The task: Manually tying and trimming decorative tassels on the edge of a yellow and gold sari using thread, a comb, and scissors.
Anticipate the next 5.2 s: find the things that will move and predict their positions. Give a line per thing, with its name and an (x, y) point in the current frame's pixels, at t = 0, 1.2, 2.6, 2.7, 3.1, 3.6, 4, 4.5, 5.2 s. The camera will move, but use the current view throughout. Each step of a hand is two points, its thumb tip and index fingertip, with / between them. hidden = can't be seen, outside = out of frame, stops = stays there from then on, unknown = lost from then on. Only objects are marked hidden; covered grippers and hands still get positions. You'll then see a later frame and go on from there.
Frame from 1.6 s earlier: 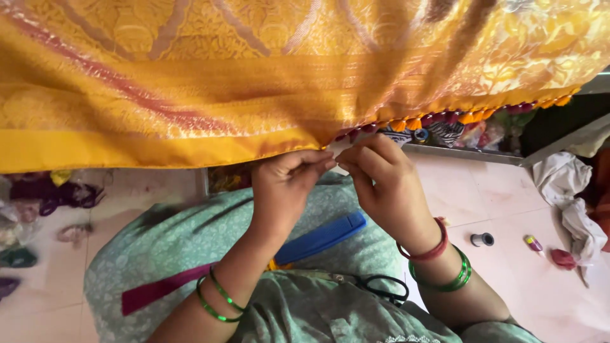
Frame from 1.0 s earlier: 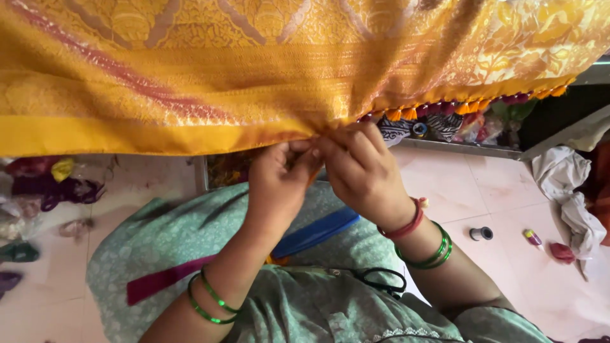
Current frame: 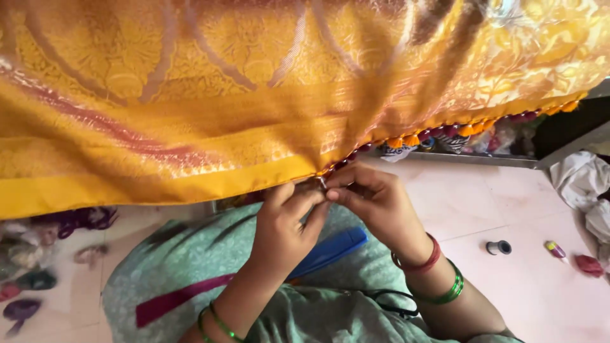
black-handled metal scissors: (381, 297) (381, 297) (381, 297) (381, 297) (381, 297) (381, 297) (381, 297) (361, 294) (387, 230)
short orange thread bundle with needle: hidden (336, 167) hidden hidden hidden (304, 183) (316, 154) (300, 148) (308, 153)
yellow and gold sari: (305, 103) (311, 91) (303, 92) (301, 91) (285, 90) (279, 93) (301, 84) (301, 76) (281, 85)
left hand: (324, 203)/(322, 196) (321, 177)/(312, 176) (317, 176)/(313, 175) (320, 176)/(314, 173) (323, 180)/(317, 178) (296, 167)/(293, 170) (315, 169)/(312, 169) (302, 158)/(301, 157) (296, 162)/(295, 165)
right hand: (332, 195)/(328, 188) (340, 193)/(335, 181) (332, 180)/(327, 169) (338, 176)/(335, 169) (335, 184)/(336, 173) (342, 169)/(346, 168) (348, 240)/(339, 235) (400, 321)/(389, 303) (419, 268)/(421, 258)

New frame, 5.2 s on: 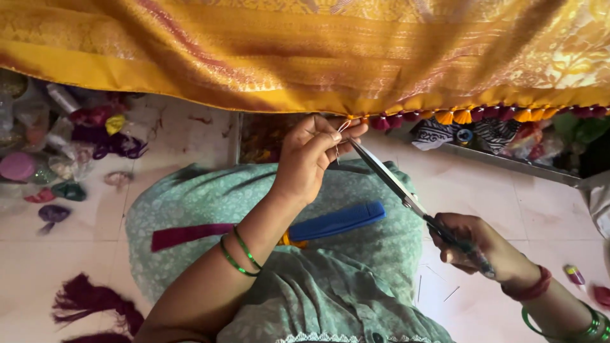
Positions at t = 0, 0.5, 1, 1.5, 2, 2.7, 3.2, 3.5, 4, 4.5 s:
black-handled metal scissors: (419, 212) (429, 199) (458, 186) (445, 190) (443, 189) (458, 159) (426, 137) (423, 138) (411, 249) (366, 278)
short orange thread bundle with needle: (349, 124) (330, 144) (328, 146) (327, 149) (325, 151) hidden hidden hidden hidden (346, 219)
yellow and gold sari: (334, 48) (331, 50) (354, 40) (360, 38) (357, 38) (333, 40) (325, 41) (325, 43) (350, 48) (350, 48)
left hand: (335, 132)/(333, 134) (330, 121)/(334, 118) (348, 118)/(347, 105) (350, 117)/(345, 103) (346, 115)/(342, 100) (348, 118)/(353, 118) (348, 126)/(356, 130) (349, 129)/(355, 130) (332, 150)/(339, 151) (360, 192)/(372, 196)
right hand: (441, 257)/(443, 249) (441, 242)/(454, 233) (467, 233)/(486, 216) (457, 237)/(474, 219) (455, 236)/(471, 217) (464, 211)/(486, 183) (441, 188)/(467, 155) (439, 188)/(460, 159) (432, 281)/(424, 253) (347, 240)/(346, 226)

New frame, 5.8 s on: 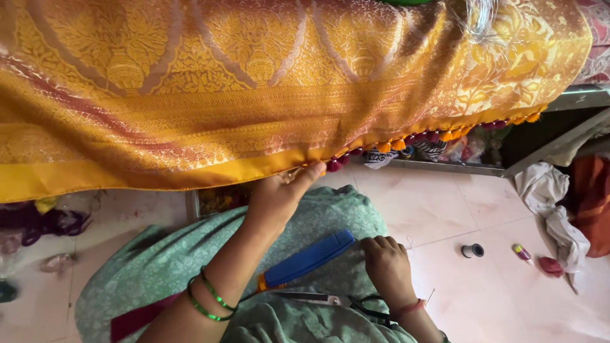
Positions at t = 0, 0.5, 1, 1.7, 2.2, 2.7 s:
black-handled metal scissors: (345, 301) (345, 301) (358, 302) (388, 269) (454, 212) (450, 171)
yellow and gold sari: (288, 95) (288, 89) (288, 90) (291, 90) (289, 80) (277, 82)
left hand: (316, 166)/(318, 155) (325, 158)/(328, 154) (282, 194)/(278, 187) (308, 181)/(300, 182) (326, 144)/(324, 122) (330, 141)/(338, 128)
right hand: (368, 250)/(364, 246) (366, 293)/(361, 280) (396, 320)/(389, 305) (396, 309)/(394, 294) (449, 258)/(457, 242) (457, 230)/(481, 194)

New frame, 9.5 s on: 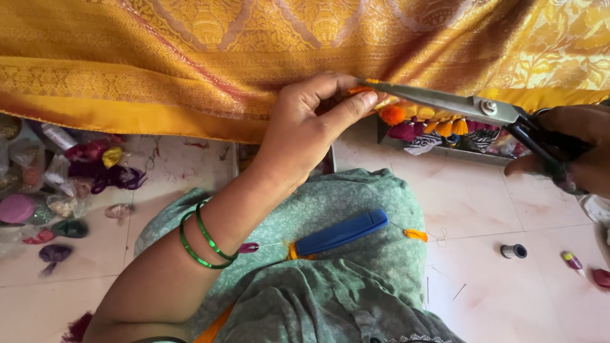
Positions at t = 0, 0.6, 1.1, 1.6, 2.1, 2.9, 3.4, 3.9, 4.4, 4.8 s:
black-handled metal scissors: hidden (456, 236) (383, 277) (384, 272) stops
short orange thread bundle with needle: (415, 234) (415, 234) (415, 234) hidden hidden (360, 186) (315, 198) (334, 191) (362, 180) hidden
yellow and gold sari: (338, 51) (341, 65) (340, 81) (342, 72) (332, 81) (332, 81) (332, 81) (332, 81) (329, 86) (338, 93)
left hand: (370, 102)/(378, 94) (372, 158)/(372, 152) (347, 131)/(354, 117) (356, 124)/(362, 119) (376, 200)/(380, 187) (319, 213)/(316, 204) (311, 219)/(315, 213) (344, 201)/(344, 190) (358, 142)/(358, 130) (343, 155)/(342, 141)

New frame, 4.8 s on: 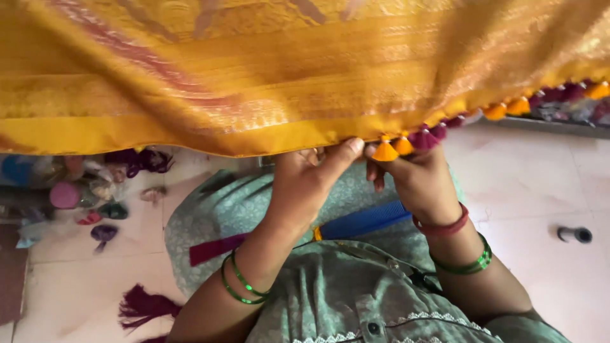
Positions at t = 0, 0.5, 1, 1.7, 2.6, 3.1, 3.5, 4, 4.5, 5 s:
black-handled metal scissors: (405, 270) (405, 270) (405, 270) (405, 270) (405, 270) (402, 270) (429, 276) (465, 197) (471, 194) (466, 183)
short orange thread bundle with needle: hidden hidden hidden (344, 169) hidden hidden hidden (296, 174) (289, 180) (289, 179)
yellow and gold sari: (355, 69) (349, 67) (348, 67) (352, 61) (346, 68) (337, 67) (323, 62) (313, 61) (324, 66) (322, 58)
left hand: (356, 142)/(356, 126) (359, 151)/(361, 129) (364, 153)/(370, 140) (325, 138)/(340, 145) (365, 135)/(369, 124) (364, 120)/(371, 123) (366, 120)/(371, 112) (365, 137)/(368, 128) (370, 142)/(375, 134) (366, 135)/(366, 123)
right hand: (373, 151)/(371, 149) (384, 152)/(382, 144) (383, 148)/(384, 139) (383, 158)/(374, 155) (402, 142)/(384, 136) (426, 299)/(416, 275) (456, 303)/(442, 279) (507, 261)/(506, 225) (508, 254)/(515, 225) (498, 240)/(512, 217)

